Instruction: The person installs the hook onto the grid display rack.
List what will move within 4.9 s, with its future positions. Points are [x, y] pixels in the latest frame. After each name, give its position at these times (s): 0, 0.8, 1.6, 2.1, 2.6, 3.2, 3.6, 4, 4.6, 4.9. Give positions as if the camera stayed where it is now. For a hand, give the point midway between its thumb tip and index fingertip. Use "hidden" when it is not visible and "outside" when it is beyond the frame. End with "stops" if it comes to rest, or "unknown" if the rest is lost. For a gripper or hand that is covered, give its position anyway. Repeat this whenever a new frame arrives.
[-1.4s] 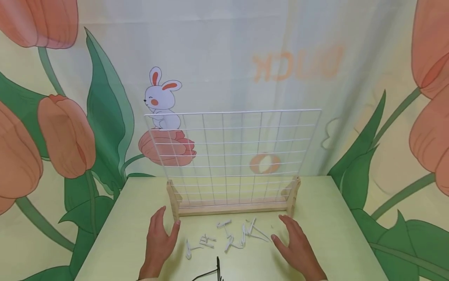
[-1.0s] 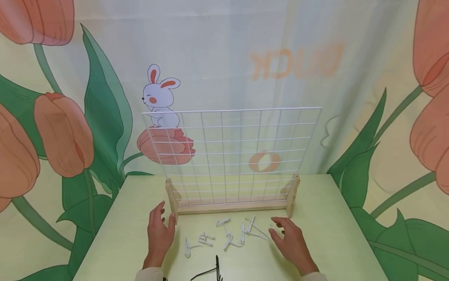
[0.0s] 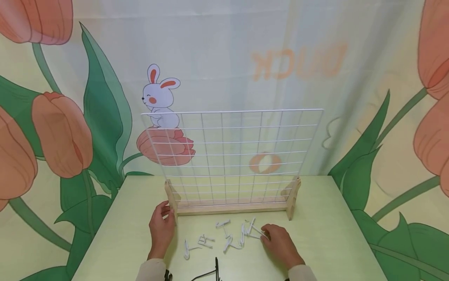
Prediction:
white metal hook: [255, 229] [254, 229] [257, 224] [264, 211] [266, 209] [270, 197] [276, 190] [280, 184] stops
right hand: [258, 226] [256, 226] [259, 221] [265, 212] [266, 209] [271, 200] [276, 192] [279, 188] stops

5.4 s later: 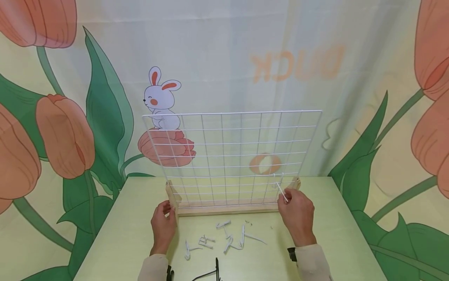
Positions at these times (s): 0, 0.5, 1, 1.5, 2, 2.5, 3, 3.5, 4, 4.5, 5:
white metal hook: [247, 237] [247, 237] [247, 237] [247, 237] [247, 236] [247, 236] [247, 236] [247, 235] [249, 233] [251, 228] [253, 220]
right hand: [278, 189] [280, 198] [268, 214] [254, 225] [252, 227] [251, 230] [251, 230] [252, 230] [253, 229] [255, 225] [257, 219]

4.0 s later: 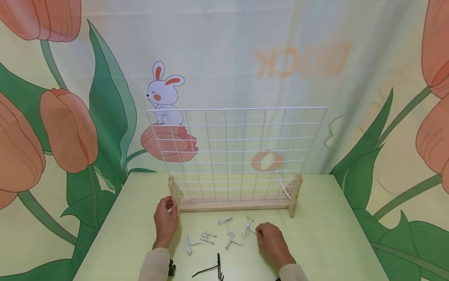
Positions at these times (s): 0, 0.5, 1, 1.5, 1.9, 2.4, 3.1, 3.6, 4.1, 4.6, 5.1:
white metal hook: [250, 229] [252, 224] [255, 217] [256, 210] [257, 204] [260, 191] [263, 175] [268, 161] [272, 151] [273, 150] [272, 154]
right hand: [254, 225] [256, 222] [258, 216] [260, 210] [262, 206] [266, 192] [268, 177] [272, 164] [275, 154] [275, 152] [271, 154]

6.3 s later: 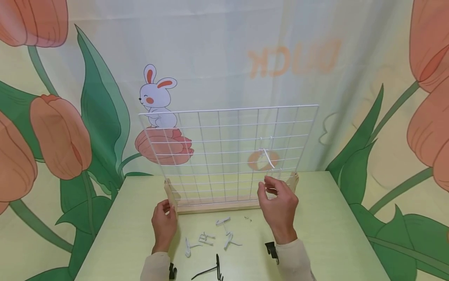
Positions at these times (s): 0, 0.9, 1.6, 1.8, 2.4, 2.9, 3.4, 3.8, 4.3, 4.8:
white metal hook: [229, 241] [229, 241] [229, 241] [229, 242] [229, 243] [230, 242] [231, 245] [231, 235] [232, 223] [234, 208]
right hand: [260, 178] [236, 220] [233, 234] [233, 234] [232, 235] [232, 235] [233, 233] [234, 224] [235, 214] [236, 201]

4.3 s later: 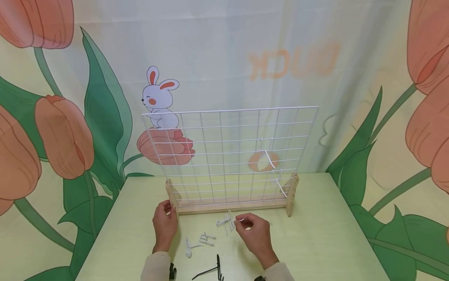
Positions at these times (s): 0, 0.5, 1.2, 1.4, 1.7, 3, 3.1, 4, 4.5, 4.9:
white metal hook: [233, 222] [234, 207] [234, 186] [233, 178] [233, 166] [233, 133] [233, 132] [232, 138] stops
right hand: [235, 214] [237, 201] [236, 183] [235, 175] [236, 165] [235, 134] [234, 133] [231, 142] [232, 158] [228, 179]

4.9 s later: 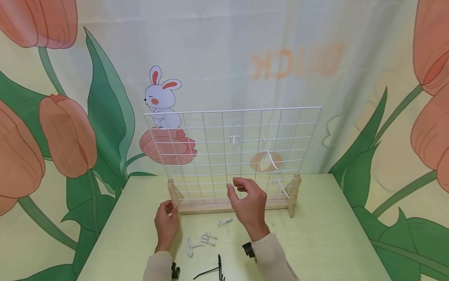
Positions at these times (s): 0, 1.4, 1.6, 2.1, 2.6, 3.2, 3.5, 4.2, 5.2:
black metal hook: [218, 267] [218, 267] [218, 267] [218, 267] [217, 266] [219, 264] [219, 263] [221, 258] [221, 258]
right hand: [230, 179] [221, 248] [220, 254] [220, 260] [220, 260] [225, 255] [225, 253] [228, 242] [224, 264]

